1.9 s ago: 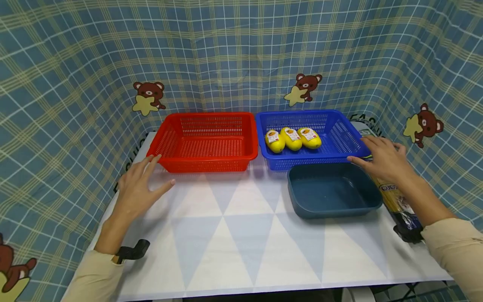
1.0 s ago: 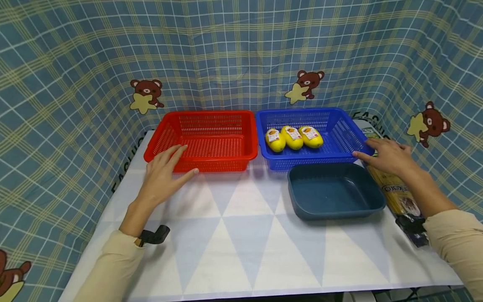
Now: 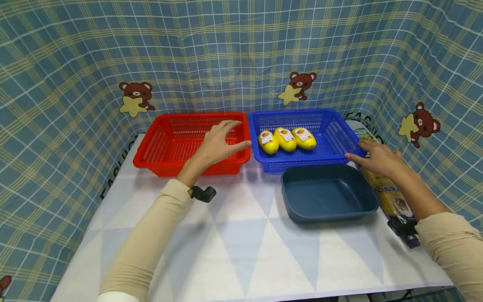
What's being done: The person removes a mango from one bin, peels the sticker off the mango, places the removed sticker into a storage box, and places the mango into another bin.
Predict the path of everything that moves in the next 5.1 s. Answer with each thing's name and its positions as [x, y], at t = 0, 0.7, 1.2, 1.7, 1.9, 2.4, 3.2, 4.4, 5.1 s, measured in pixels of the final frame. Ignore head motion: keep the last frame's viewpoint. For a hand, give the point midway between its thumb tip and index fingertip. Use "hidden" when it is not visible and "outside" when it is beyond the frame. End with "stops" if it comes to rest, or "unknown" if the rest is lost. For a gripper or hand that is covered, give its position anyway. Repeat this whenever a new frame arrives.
yellow mango: [268, 143] [268, 143] [268, 143] [268, 143] [267, 143] [267, 142] [270, 132] [242, 165] [232, 199]
white fruit sticker: [266, 138] [266, 138] [266, 138] hidden hidden hidden [268, 127] [240, 164] [229, 197]
left hand: [243, 132] [272, 114] [275, 115] [271, 134] [269, 141] [268, 143] [270, 130] [245, 166] [234, 199]

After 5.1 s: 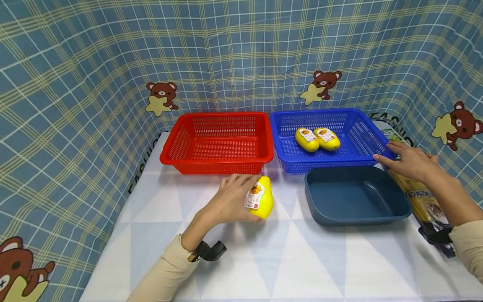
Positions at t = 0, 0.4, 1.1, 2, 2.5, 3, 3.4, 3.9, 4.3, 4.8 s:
yellow mango: [260, 198] [254, 205] stops
white fruit sticker: [254, 196] [248, 202] [251, 203] [251, 203] [251, 203] [251, 196] [257, 192] [298, 170] [321, 177] [321, 194]
left hand: [260, 198] [253, 203] stops
right hand: [383, 149] [383, 149] [359, 153] [272, 202] [251, 214] [252, 203] [263, 189] [306, 171] [326, 179] [326, 197]

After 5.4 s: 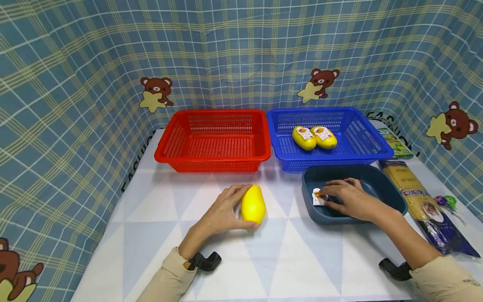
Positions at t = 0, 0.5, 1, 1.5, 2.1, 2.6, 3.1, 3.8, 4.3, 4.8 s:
right hand: [320, 201] [319, 198] [315, 186] [304, 175] [289, 166] [276, 160] [269, 157] [262, 157] [261, 174] [259, 193]

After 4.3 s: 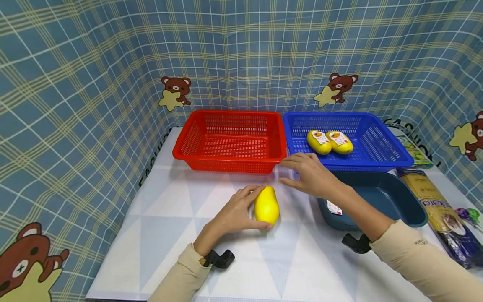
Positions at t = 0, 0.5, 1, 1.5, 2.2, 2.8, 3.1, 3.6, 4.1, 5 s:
yellow mango: [266, 207] [266, 207] [266, 207] [266, 206] [266, 206] [266, 207] [266, 207] [265, 206] [264, 189] [243, 140]
left hand: [266, 206] [265, 205] [266, 206] [265, 205] [252, 184] [211, 148] [195, 146] [183, 151] stops
right hand: [277, 175] [275, 194] [271, 203] [266, 206] [265, 206] [265, 207] [264, 208] [263, 206] [263, 190] [241, 141]

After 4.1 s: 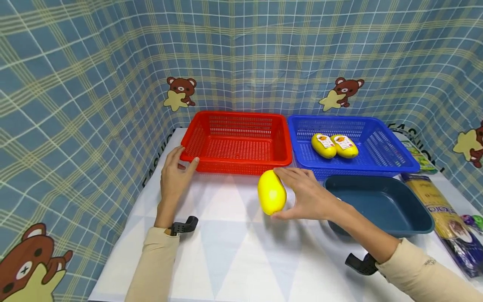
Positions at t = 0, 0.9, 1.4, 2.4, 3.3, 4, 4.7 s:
yellow mango: [272, 192] [252, 143] [235, 127] [213, 132] [212, 143] stops
right hand: [270, 193] [249, 143] [231, 129] [209, 133] [209, 143] [238, 138] [273, 147]

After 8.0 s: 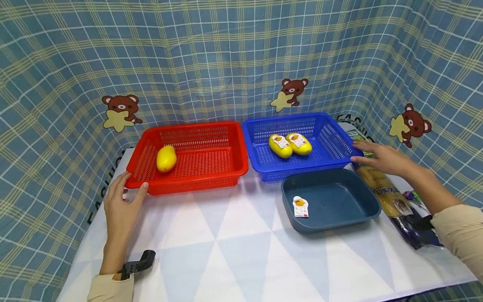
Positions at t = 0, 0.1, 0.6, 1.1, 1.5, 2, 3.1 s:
left hand: [134, 179] [137, 175] [204, 153] [248, 134] [268, 117] [278, 121] [281, 140]

